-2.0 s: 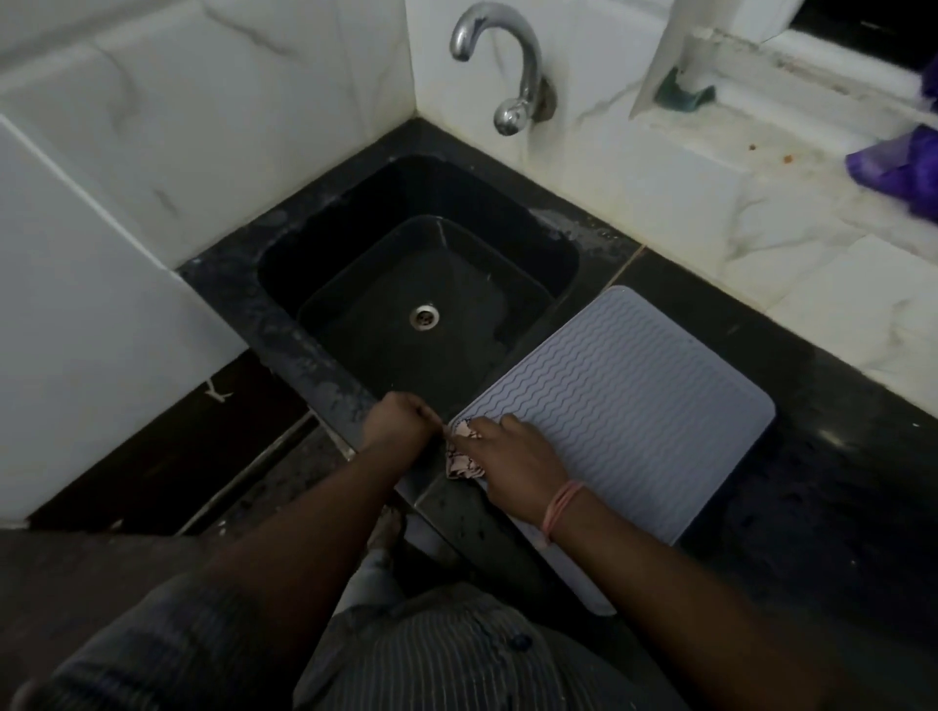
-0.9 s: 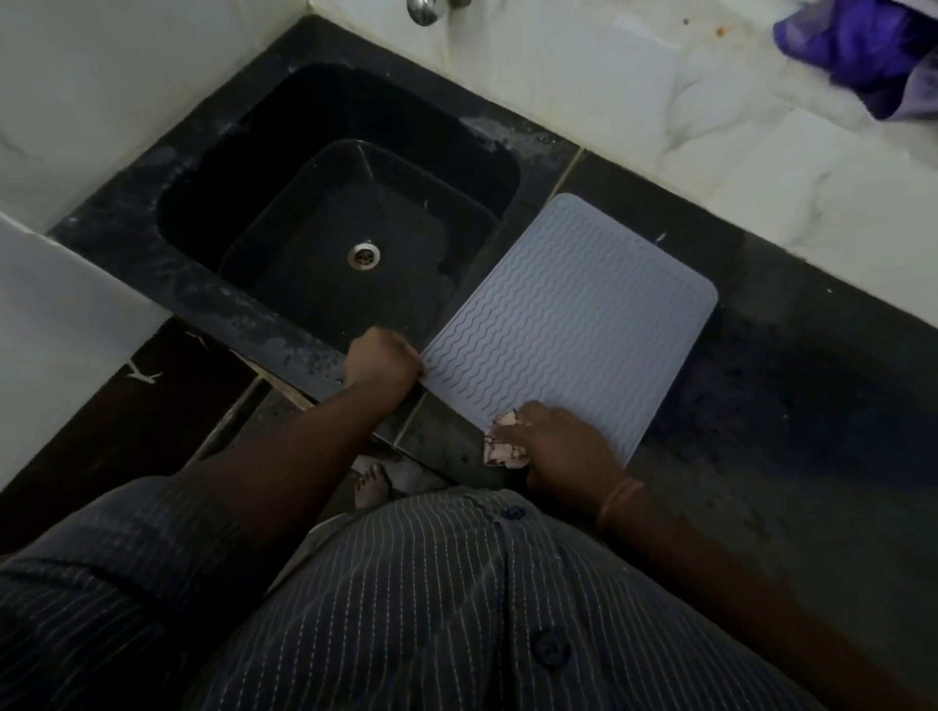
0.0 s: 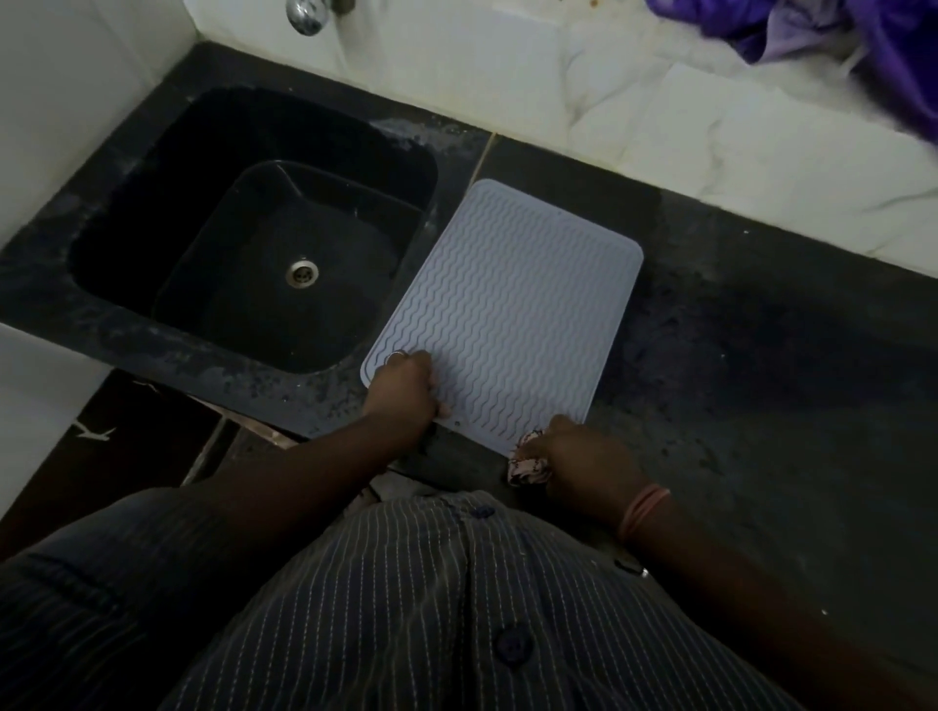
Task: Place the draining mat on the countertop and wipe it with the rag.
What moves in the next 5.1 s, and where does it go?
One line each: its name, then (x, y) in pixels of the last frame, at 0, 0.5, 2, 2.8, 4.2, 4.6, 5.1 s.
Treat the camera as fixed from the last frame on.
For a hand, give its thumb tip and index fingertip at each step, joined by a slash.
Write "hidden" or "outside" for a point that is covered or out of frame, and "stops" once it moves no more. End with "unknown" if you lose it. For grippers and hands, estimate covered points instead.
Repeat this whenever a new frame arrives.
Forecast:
pink checked rag: (529, 462) (520, 462) (519, 442) (562, 421) (389, 346) (395, 307) (438, 228)
left hand: (441, 415)/(426, 386) (475, 424)/(458, 379) (446, 384)/(447, 380) (450, 384)/(447, 380) (350, 359)/(355, 365) (369, 335)/(371, 337) (373, 313)/(377, 322)
right hand: (535, 477)/(518, 455) (526, 478)/(509, 447) (514, 426)/(534, 438) (552, 415)/(572, 420) (382, 355)/(373, 343) (395, 316)/(382, 304) (442, 230)/(440, 236)

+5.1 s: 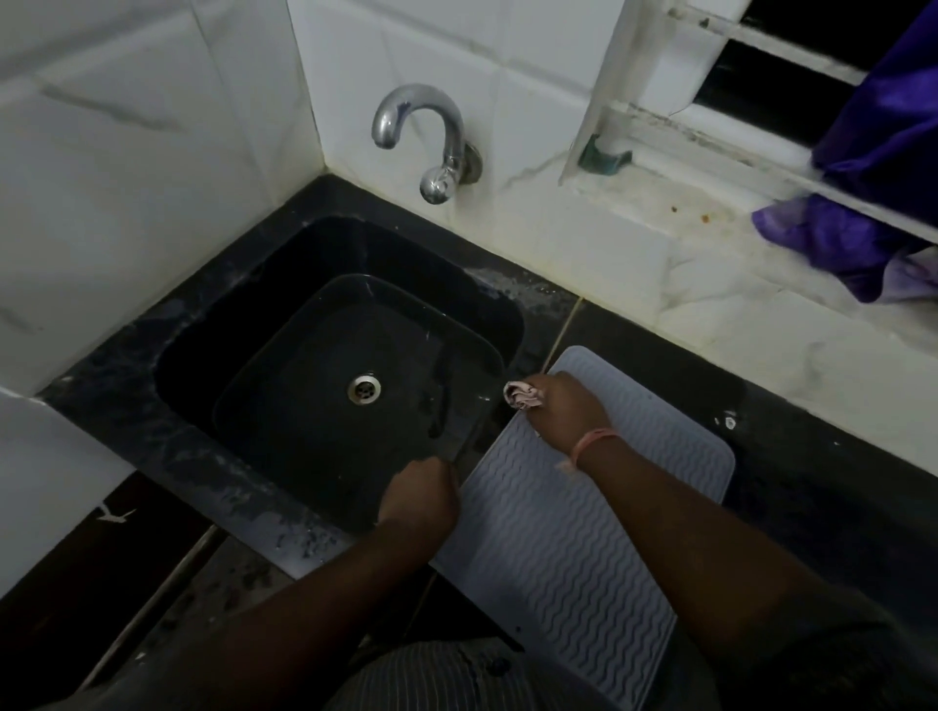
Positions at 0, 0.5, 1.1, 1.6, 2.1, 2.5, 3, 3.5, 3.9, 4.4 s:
pink checked rag: (523, 396) (542, 390) (555, 376) (570, 355) (607, 348) (627, 347) (569, 349) (631, 364) (567, 350) hidden
left hand: (447, 482)/(447, 488) (480, 448)/(475, 455) (507, 412)/(505, 422) (554, 386)/(557, 385) (558, 388)/(556, 385) (567, 375)/(567, 347) (548, 364)/(537, 358) (550, 374)/(550, 336) (544, 372)/(537, 368) (551, 377)/(554, 334)
right hand: (528, 400)/(523, 404) (539, 401)/(535, 393) (545, 380)/(549, 387) (562, 355)/(566, 362) (603, 348)/(607, 360) (613, 348)/(611, 352) (569, 357)/(567, 344) (626, 383)/(643, 351) (570, 373)/(567, 354) (681, 430)/(680, 426)

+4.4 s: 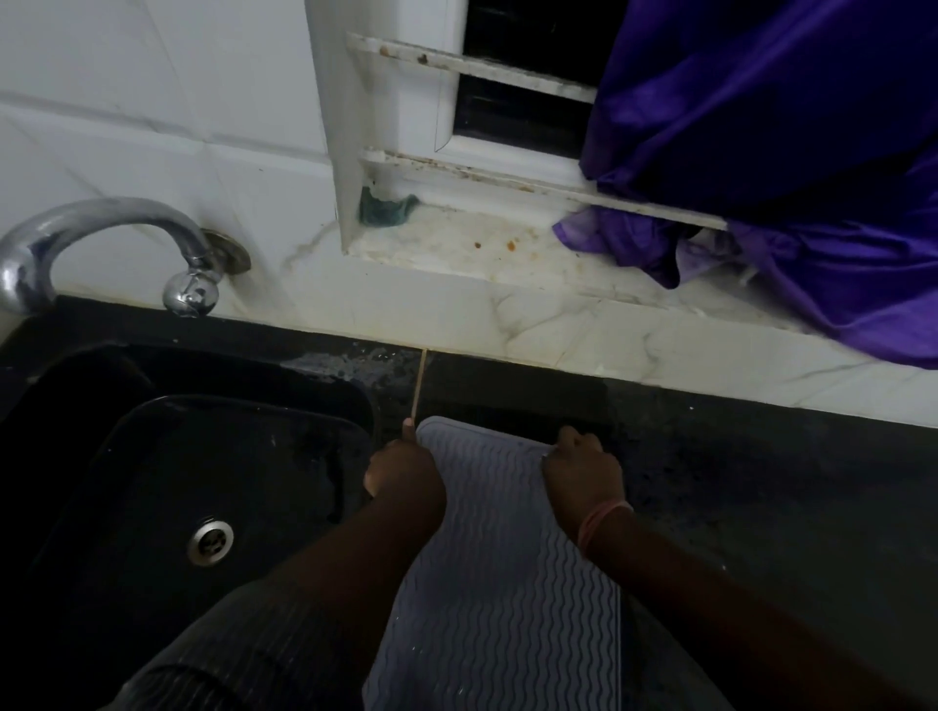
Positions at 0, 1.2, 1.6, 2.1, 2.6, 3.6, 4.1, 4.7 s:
pink checked rag: hidden (506, 431) (508, 453) (510, 451) (504, 418) (541, 468) (513, 465) (588, 491)
left hand: (417, 463)/(406, 410) (493, 441)/(494, 396) (479, 457)/(489, 414) (486, 455)/(489, 427) (503, 449)/(514, 452) (452, 474)/(438, 431) (502, 465)/(491, 409) (510, 512)/(506, 436)
right hand: (563, 467)/(561, 460) (531, 438)/(535, 434) (540, 486)/(535, 458) (522, 461)/(524, 428) (481, 432)/(506, 396) (554, 466)/(553, 454) (531, 466)/(534, 444) (615, 490)/(612, 482)

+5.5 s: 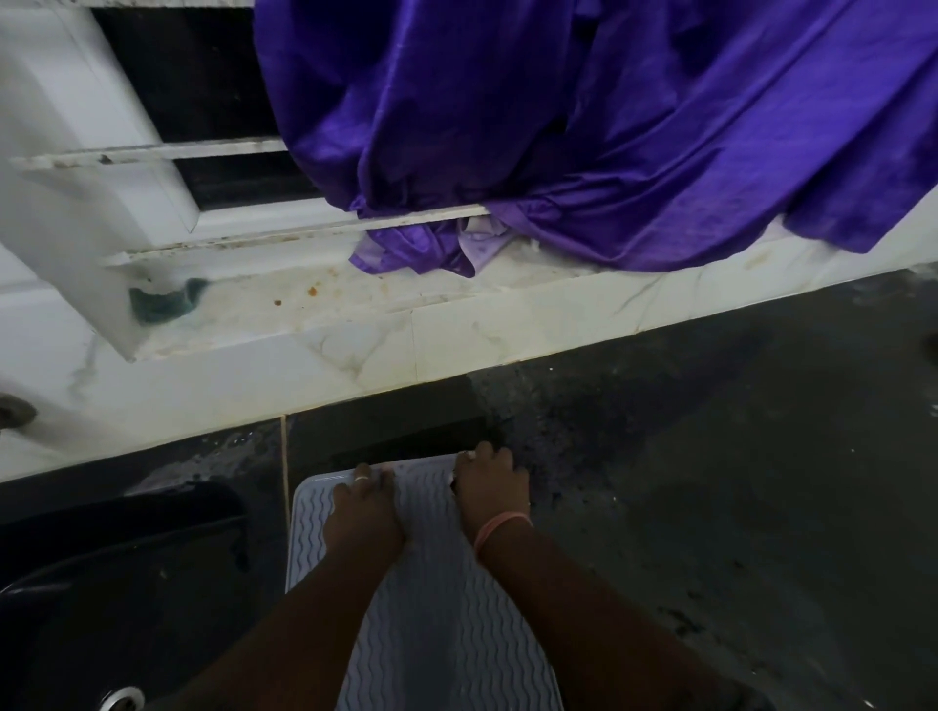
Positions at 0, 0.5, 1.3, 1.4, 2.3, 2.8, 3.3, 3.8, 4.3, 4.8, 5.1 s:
pink checked rag: (454, 482) (492, 544) (474, 511) (440, 528) (359, 489) (469, 550) (456, 600) (393, 656) outside (407, 674) (394, 655)
left hand: (410, 531)/(386, 465) (416, 534)/(387, 463) (373, 623)/(334, 541) (366, 627)/(334, 538) (363, 601)/(324, 529) (372, 631)/(324, 534) (350, 662)/(330, 564) (339, 697)/(315, 604) (349, 647)/(349, 650) (367, 674)/(376, 677) (382, 680)/(380, 648)
right hand: (474, 477)/(477, 460) (502, 552)/(508, 543) (476, 535)/(487, 516) (446, 555)/(458, 530) (366, 491)/(368, 470) (481, 560)/(488, 519) (446, 588)/(450, 578) (403, 683)/(388, 652) outside (405, 651)/(387, 630) (384, 705)/(373, 634)

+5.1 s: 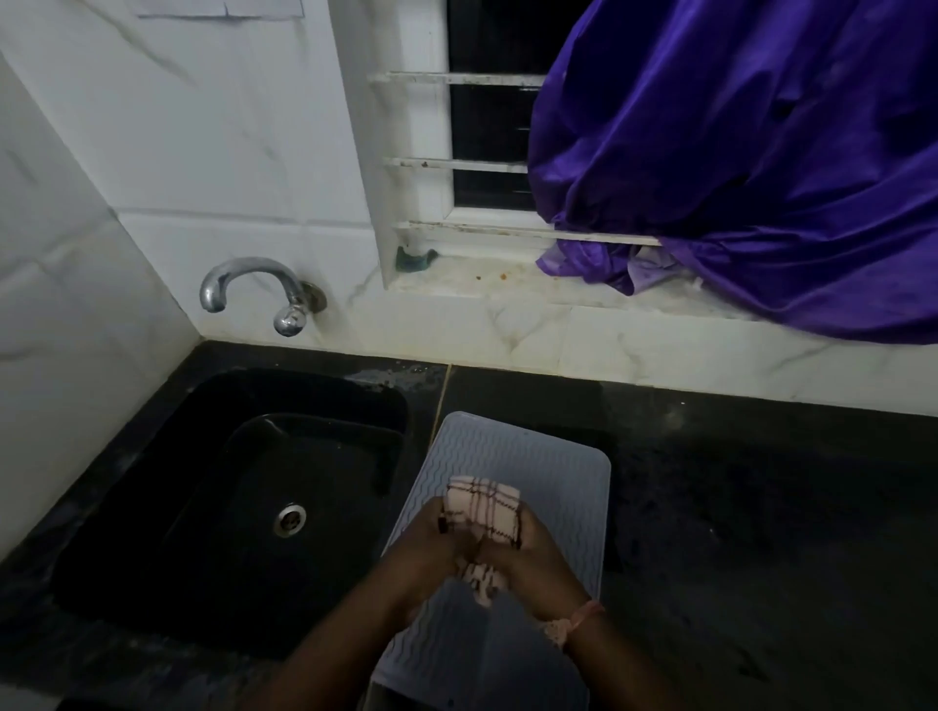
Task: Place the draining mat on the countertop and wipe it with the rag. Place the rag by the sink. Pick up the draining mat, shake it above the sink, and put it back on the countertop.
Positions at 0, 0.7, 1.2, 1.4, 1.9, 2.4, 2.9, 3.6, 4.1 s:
pink checked rag: (482, 528) (433, 539) (347, 508) (306, 480) (215, 435) (197, 358) stops
left hand: (474, 527)/(477, 513) (414, 552)/(420, 531) (321, 513)/(327, 498) (273, 484)/(279, 473) (169, 441)/(189, 421) (159, 363)/(172, 348) (193, 372)/(201, 365) (341, 442)/(356, 438) (414, 514)/(397, 506)
right hand: (470, 541)/(476, 499) (446, 534)/(436, 529) (339, 532)/(344, 495) (292, 511)/(295, 481) (200, 449)/(191, 437) (187, 373)/(182, 362) (203, 375)/(201, 386) (386, 437)/(375, 450) (571, 552)/(603, 548)

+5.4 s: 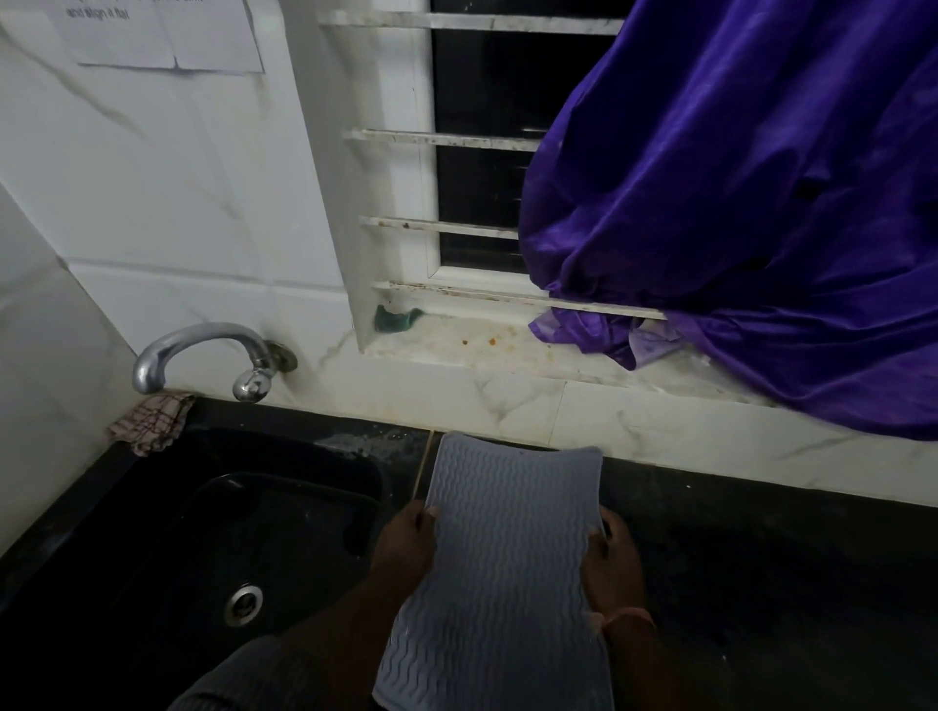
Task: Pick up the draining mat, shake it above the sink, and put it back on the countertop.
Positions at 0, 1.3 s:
left hand: (433, 507)/(436, 513) (455, 638)/(437, 578)
right hand: (590, 526)/(592, 507) (503, 625)/(525, 578)

